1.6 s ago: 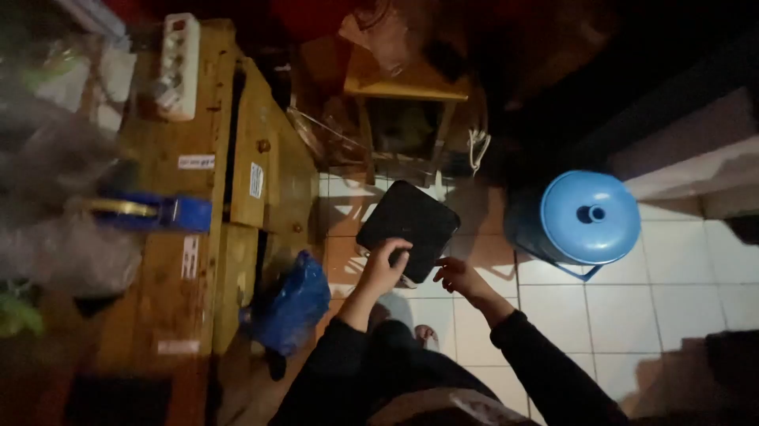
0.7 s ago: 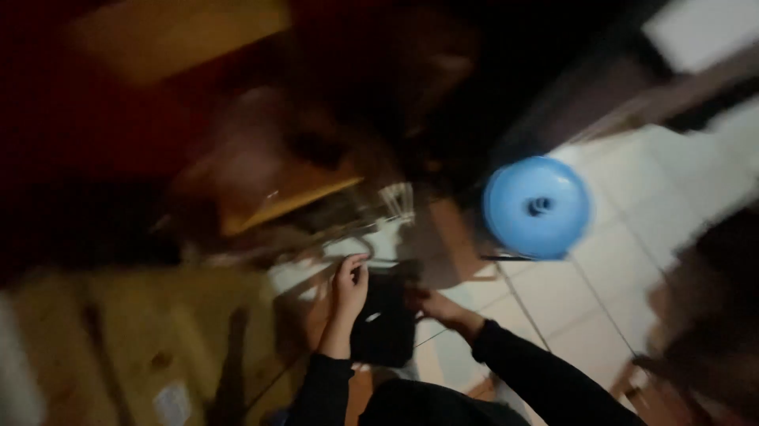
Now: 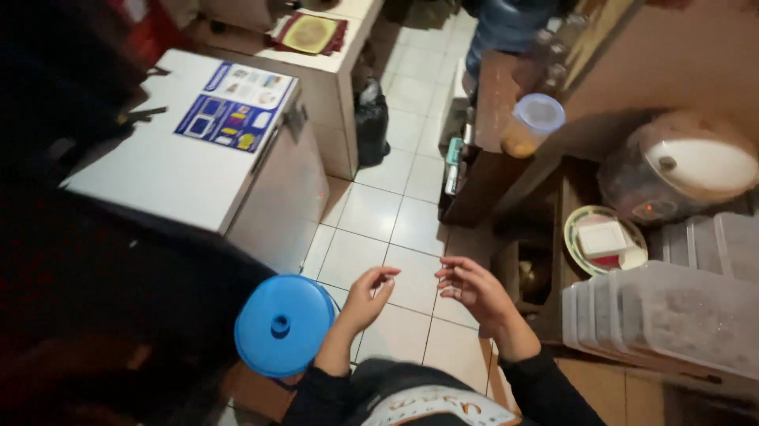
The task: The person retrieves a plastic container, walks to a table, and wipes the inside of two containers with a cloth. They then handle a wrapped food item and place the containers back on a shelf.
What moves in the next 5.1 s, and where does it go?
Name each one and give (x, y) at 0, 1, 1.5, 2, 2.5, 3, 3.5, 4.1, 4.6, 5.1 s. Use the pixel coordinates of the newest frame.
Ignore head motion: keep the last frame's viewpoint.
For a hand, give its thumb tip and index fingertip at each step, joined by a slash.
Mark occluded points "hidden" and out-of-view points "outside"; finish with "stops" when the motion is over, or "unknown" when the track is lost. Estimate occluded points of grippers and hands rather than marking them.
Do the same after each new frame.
left hand: (393, 282)/(398, 270) (365, 13)/(370, 16) outside outside outside outside outside outside outside outside
right hand: (456, 269)/(441, 260) (410, 43)/(404, 45) outside outside outside outside outside outside outside outside

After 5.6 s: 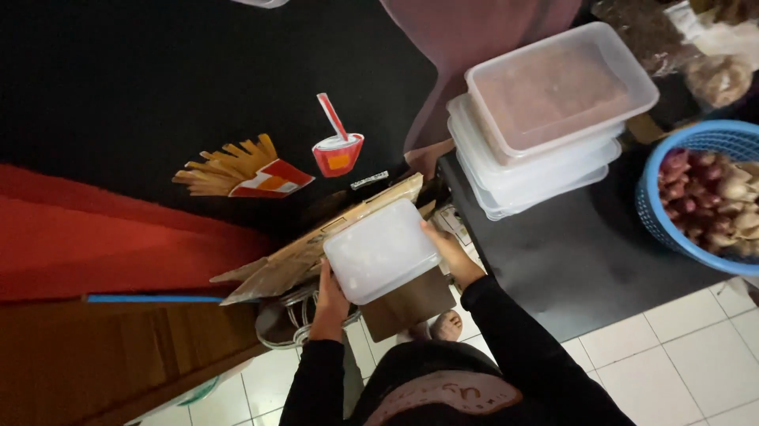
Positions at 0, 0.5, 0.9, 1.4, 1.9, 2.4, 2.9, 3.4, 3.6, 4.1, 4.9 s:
clear rectangular plastic container: (381, 248) (375, 254) (364, 301) outside outside outside outside outside outside outside outside
clear rectangular plastic container: (382, 253) (376, 257) (367, 301) outside outside outside outside outside outside outside outside
left hand: (324, 252)/(339, 255) (309, 261)/(342, 247) (302, 340)/(307, 318) outside outside outside outside outside outside outside outside
right hand: (397, 207)/(414, 228) (406, 216)/(418, 221) (413, 247)/(411, 243) (273, 351)/(269, 354) outside outside outside outside outside outside outside

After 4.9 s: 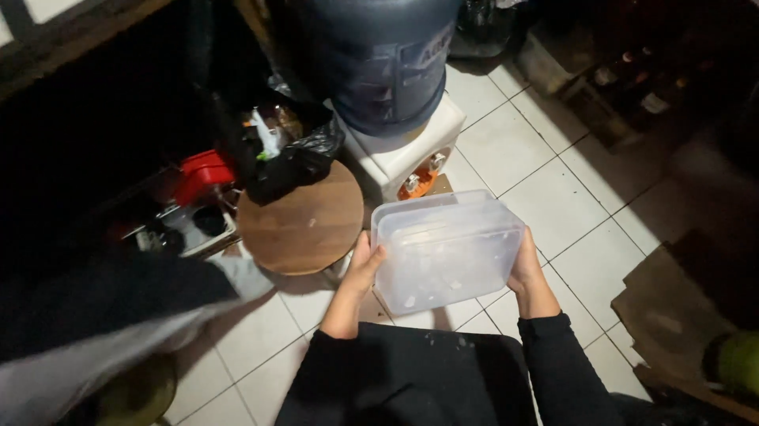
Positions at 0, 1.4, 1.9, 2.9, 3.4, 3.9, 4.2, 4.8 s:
clear rectangular plastic container: (448, 252) (502, 250) (523, 246) (470, 254) (474, 243) (477, 260) (515, 305) (602, 246)
clear rectangular plastic container: (444, 246) (435, 229) (431, 235) (465, 255) (469, 243) (474, 259) (513, 305) (598, 236)
left hand: (383, 244)/(383, 233) (442, 260)/(442, 256) (385, 235)/(400, 249) (417, 230)/(437, 237) (433, 218)/(434, 215) (420, 224)/(423, 225) (431, 245)/(443, 269) (475, 147)/(475, 184)
right hand: (513, 214)/(489, 220) (487, 269)/(500, 267) (582, 266)/(566, 270) (505, 239)/(510, 229) (516, 236)/(519, 223) (532, 254)/(529, 249) (600, 300)/(580, 291) (754, 208)/(695, 193)

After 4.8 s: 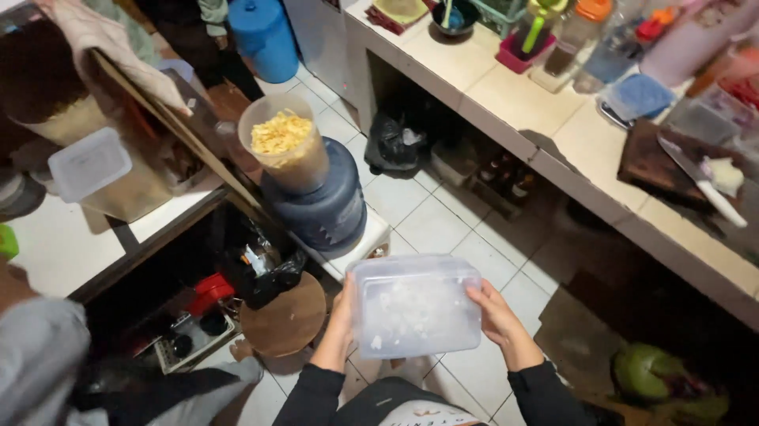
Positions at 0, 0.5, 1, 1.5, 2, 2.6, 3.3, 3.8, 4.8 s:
clear rectangular plastic container: (416, 308) (442, 247) (398, 305) outside outside outside outside hidden hidden
clear rectangular plastic container: (414, 303) (323, 292) (363, 362) outside outside outside hidden hidden hidden
left hand: (350, 273)/(363, 283) (321, 272)/(328, 275) (378, 356)/(382, 354) outside outside outside unknown
right hand: (461, 284)/(460, 274) (486, 210)/(484, 209) (409, 291)/(412, 296) outside outside outside outside unknown

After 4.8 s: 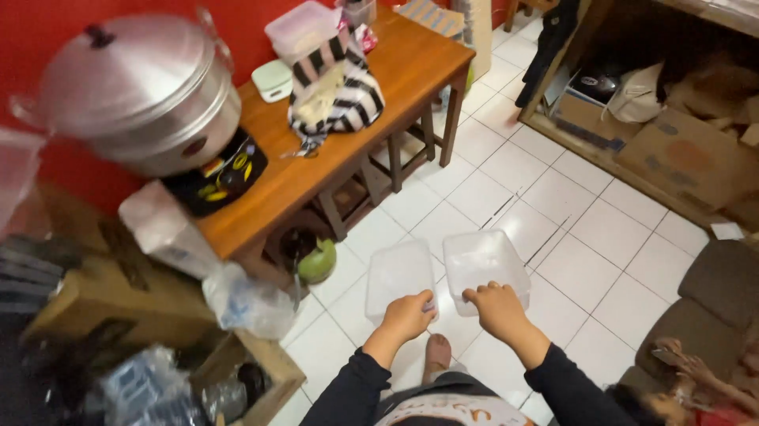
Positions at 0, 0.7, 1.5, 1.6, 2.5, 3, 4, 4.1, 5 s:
clear rectangular plastic container: (486, 270) (463, 68) (421, 22) (422, 23) (427, 30) (430, 42) (423, 31) stops
clear rectangular plastic container: (401, 282) (405, 57) (385, 42) (385, 44) (385, 20) stops
white tissue: (365, 35) (365, 35) (365, 35) (365, 35) outside (421, 30) (428, 42) (419, 33) (427, 38)
left hand: (434, 314)/(430, 304) (431, 93)/(431, 94) (423, 67)/(417, 68) (424, 67)/(415, 69) (442, 57)/(437, 51) (448, 71)/(443, 77) (444, 59)/(440, 59) stops
right hand: (483, 303)/(468, 302) (462, 94)/(449, 95) (424, 39)/(430, 42) (404, 28)/(410, 31) outside (404, 30)/(413, 31) (424, 49)/(430, 41) (415, 41)/(419, 29) (431, 40)/(430, 42)

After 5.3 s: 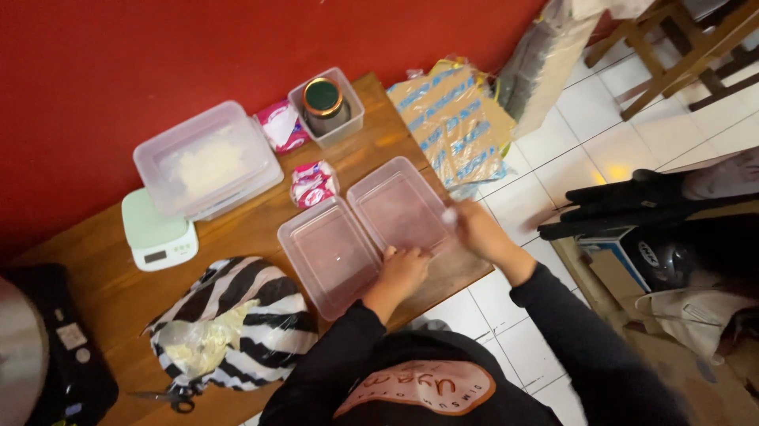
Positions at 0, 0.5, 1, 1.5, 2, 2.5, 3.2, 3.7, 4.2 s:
clear rectangular plastic container: (401, 209) (439, 231) (381, 210) (382, 189) (361, 191) (361, 205) (395, 199) (411, 217) (410, 215)
white tissue: (449, 217) (465, 179) (465, 173) (454, 215) (390, 264) (388, 271) (396, 240) (428, 195) (405, 253)
left hand: (428, 266)/(427, 261) (417, 253)/(417, 263) (306, 247)/(326, 256) (302, 224)/(334, 209) (349, 217)/(350, 200) (317, 241)/(348, 242) (350, 232)/(366, 237) (425, 269)/(425, 271) (426, 277)/(424, 276)
right hand: (454, 224)/(442, 208) (489, 200)/(453, 187) (463, 172)/(453, 158) (438, 243)/(465, 207) (384, 287)/(374, 225) (386, 294)/(377, 218) (421, 266)/(402, 242) (431, 209)/(425, 202) (416, 263)/(410, 259)

